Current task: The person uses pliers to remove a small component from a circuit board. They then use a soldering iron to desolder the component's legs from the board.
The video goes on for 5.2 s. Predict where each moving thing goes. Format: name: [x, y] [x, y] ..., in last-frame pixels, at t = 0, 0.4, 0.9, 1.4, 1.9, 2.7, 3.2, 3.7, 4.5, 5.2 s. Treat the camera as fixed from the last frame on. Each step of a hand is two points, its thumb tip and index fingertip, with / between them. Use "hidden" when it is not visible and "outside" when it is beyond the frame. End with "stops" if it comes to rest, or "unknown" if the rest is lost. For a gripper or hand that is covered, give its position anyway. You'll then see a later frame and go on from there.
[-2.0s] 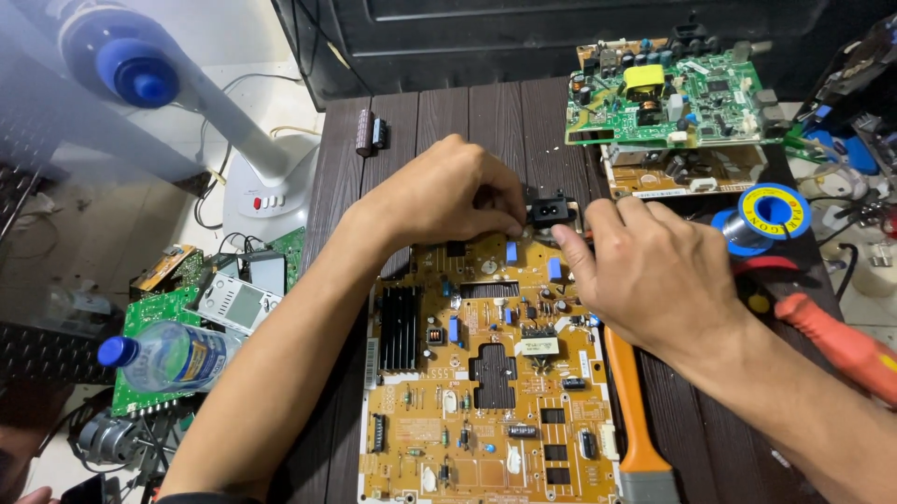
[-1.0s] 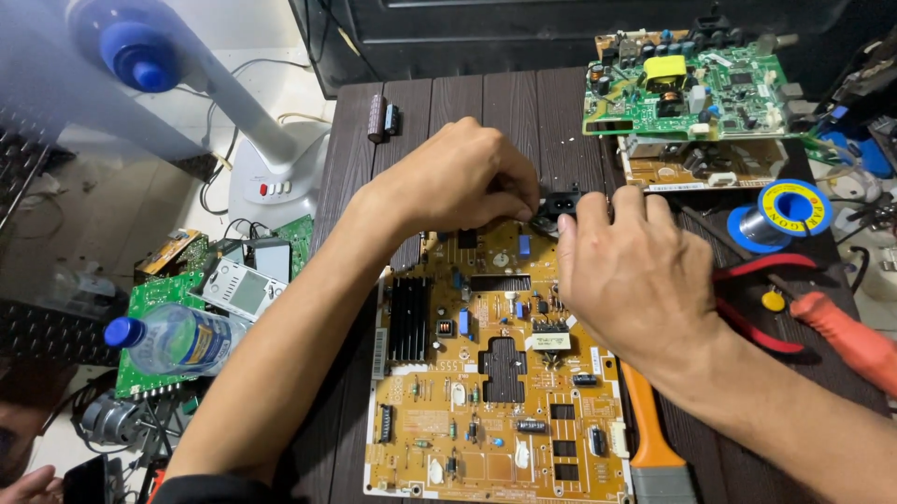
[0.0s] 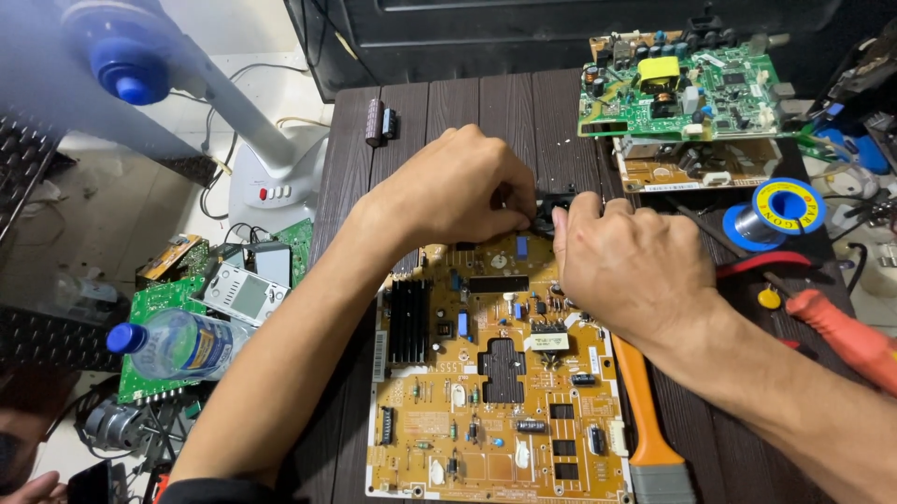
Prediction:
red-handled long-nose pliers: [732, 272] [732, 272] [732, 272] [732, 272] [732, 272] [712, 266] [738, 245] [737, 249] [745, 249] [732, 254]
orange-handled side cutters: hidden [575, 244] [606, 259] [620, 255] stops
small blue capacitor: hidden hidden hidden [584, 169] [616, 220] [628, 220] [620, 192] [627, 201] [626, 217] [618, 214]
left hand: [514, 213]/[524, 217] [517, 208]/[519, 207] [575, 163]/[576, 148] [581, 181]/[586, 168] [610, 228]/[609, 223] [629, 227]/[637, 213] [618, 194]/[628, 177] [621, 209]/[633, 195] [613, 221]/[633, 209] [609, 224]/[621, 209]
right hand: [557, 210]/[599, 242] [542, 239]/[610, 235] [576, 274]/[624, 255] [716, 238]/[692, 212] [702, 333]/[717, 303] [705, 312]/[743, 271] [736, 289]/[754, 251] [703, 287]/[750, 245] [701, 281]/[759, 242] [692, 289]/[736, 252]

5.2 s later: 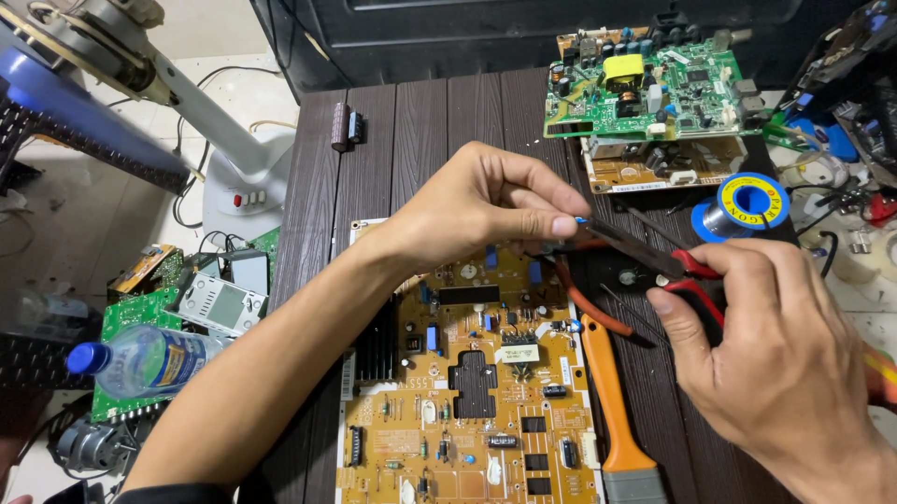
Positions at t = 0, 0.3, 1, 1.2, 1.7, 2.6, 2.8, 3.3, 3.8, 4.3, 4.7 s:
red-handled long-nose pliers: [683, 273] [682, 273] [678, 272] [678, 272] [678, 273] [683, 275] [682, 275] [677, 280] [681, 278] [683, 282] [680, 291]
small blue capacitor: [580, 221] [580, 220] [578, 218] [578, 214] [578, 220] [586, 226] [584, 227] [582, 228] [584, 233] [584, 235] [584, 242]
left hand: [571, 233]/[584, 215] [570, 225]/[584, 216] [572, 228]/[588, 202] [571, 222]/[586, 206] [572, 228]/[589, 200] [573, 232]/[596, 212] [574, 233]/[597, 220] [574, 235]/[594, 224] [574, 237]/[593, 227] [574, 242]/[597, 233] [574, 247]/[594, 242]

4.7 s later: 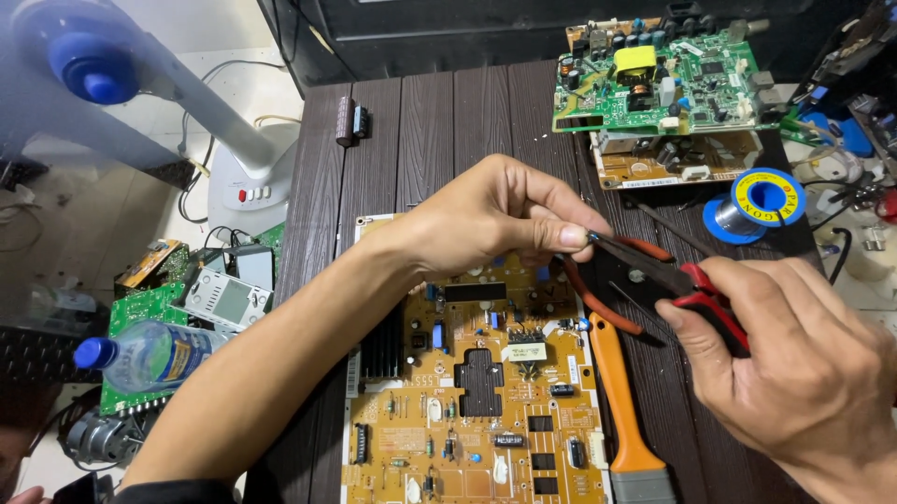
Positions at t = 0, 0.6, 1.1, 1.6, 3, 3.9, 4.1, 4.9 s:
small blue capacitor: [591, 237] [589, 228] [588, 227] [590, 228] [587, 224] [599, 212] stops
left hand: [581, 243]/[602, 237] [577, 236]/[600, 229] [577, 234]/[595, 225] [577, 238]/[594, 232] [576, 231]/[593, 222] [588, 227]/[594, 206] [589, 226]/[595, 207] [591, 231]/[601, 210]
right hand: [670, 293]/[705, 266] [663, 303]/[690, 278] [668, 301]/[703, 263] [663, 296]/[695, 268] [665, 296]/[697, 267] [671, 299]/[698, 268] [671, 300]/[696, 270] [673, 305]/[692, 274]

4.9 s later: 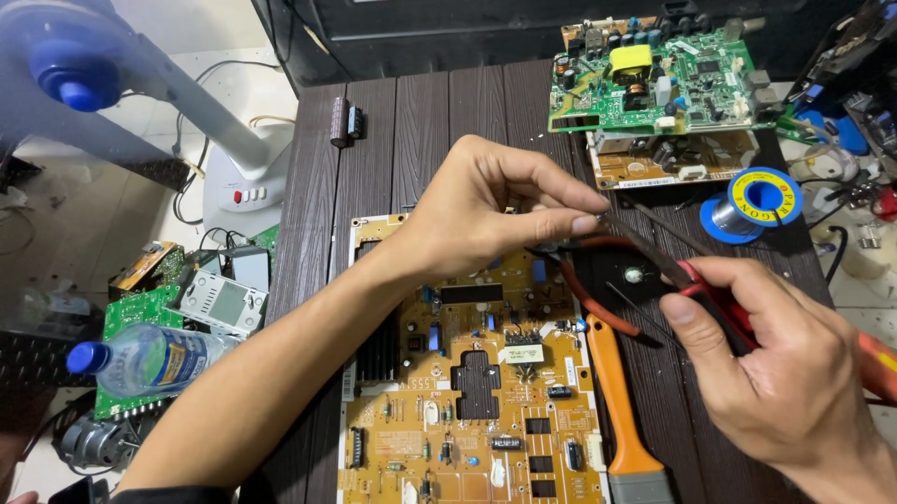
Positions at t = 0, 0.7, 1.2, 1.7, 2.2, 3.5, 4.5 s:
red-handled long-nose pliers: [688, 280] [696, 280] [698, 274] [688, 277] [714, 285] [723, 316] [721, 333]
small blue capacitor: [601, 217] [605, 214] [599, 206] [600, 215] [591, 196] [627, 260] [628, 264]
left hand: [591, 232]/[600, 211] [592, 231]/[601, 211] [593, 219]/[607, 181] [594, 230]/[608, 200] [586, 201]/[596, 187] [616, 273]/[626, 253] [613, 276]/[617, 257]
right hand: [672, 305]/[691, 274] [680, 297]/[698, 272] [684, 296]/[707, 266] [673, 298]/[696, 269] [706, 318]/[712, 278] [712, 341]/[716, 295] [726, 363]/[724, 318]

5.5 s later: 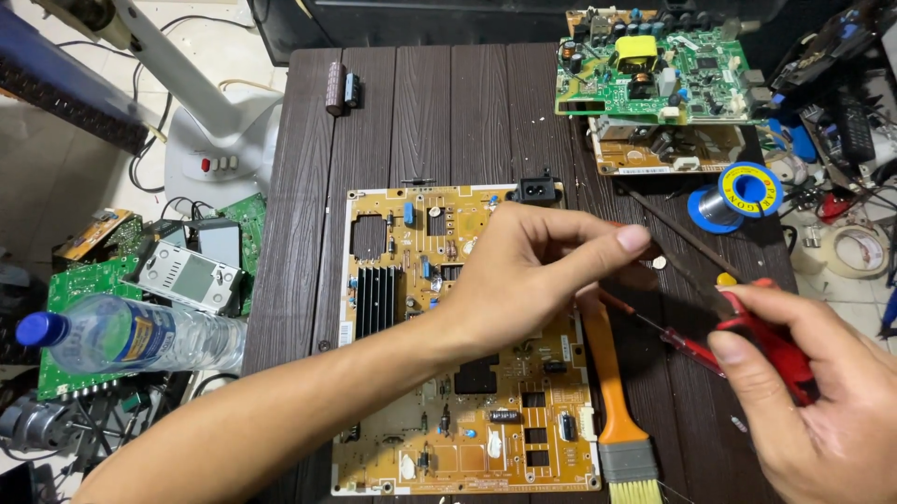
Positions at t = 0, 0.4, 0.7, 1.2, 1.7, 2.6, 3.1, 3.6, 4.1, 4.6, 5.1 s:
small blue capacitor: [646, 245] [647, 246] [640, 247] [643, 255] [641, 263] [630, 256] [628, 256] [631, 261] [630, 253] [628, 254] [626, 243]
left hand: [639, 234]/[651, 263] [642, 254]/[648, 254] [636, 259]/[640, 252] [636, 271]/[636, 259] [633, 280]/[631, 272] [625, 268]/[622, 267] [624, 271]/[621, 269] [624, 276]/[623, 271] [624, 267]/[621, 268] [620, 272]/[620, 265] [617, 258]/[617, 258]
right hand: [724, 331]/[737, 293] [720, 334]/[733, 293] [718, 337]/[727, 293] [728, 335]/[753, 278] [730, 338]/[761, 278] [723, 341]/[730, 288] [717, 339]/[727, 285] [727, 349]/[721, 298] [712, 339]/[712, 293] [726, 343]/[720, 294] [753, 333]/[750, 283]

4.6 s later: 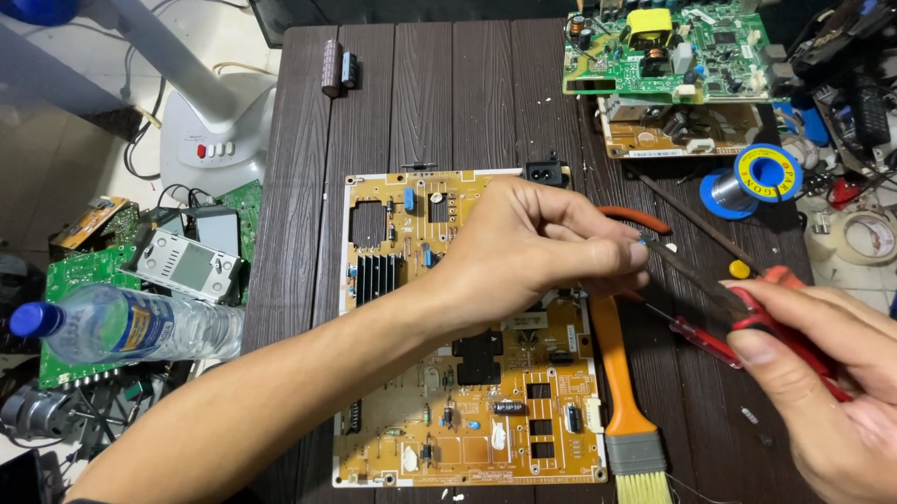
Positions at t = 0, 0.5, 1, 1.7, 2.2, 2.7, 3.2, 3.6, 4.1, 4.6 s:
red-handled long-nose pliers: [743, 311] [763, 297] [744, 305] [724, 325] [714, 306] [713, 300] [710, 285] [648, 129] [634, 149] [651, 156]
small blue capacitor: [643, 241] [641, 230] [644, 234] [639, 218] [636, 207] [645, 212] hidden hidden hidden hidden
left hand: [635, 260]/[634, 253] [631, 245]/[631, 246] [640, 251]/[639, 239] [609, 200]/[629, 189] [624, 215]/[628, 205] [627, 217]/[633, 207] [621, 204]/[629, 191] [574, 125]/[561, 126] [540, 162]/[537, 160] [511, 222]/[535, 150]
right hand: [742, 334]/[736, 283] [769, 323]/[767, 271] [739, 327]/[741, 282] [726, 348]/[727, 303] [716, 328]/[717, 285] [709, 319]/[714, 279] [712, 307]/[710, 267] [635, 167]/[628, 137] [623, 173]/[632, 128] [642, 181]/[658, 134]

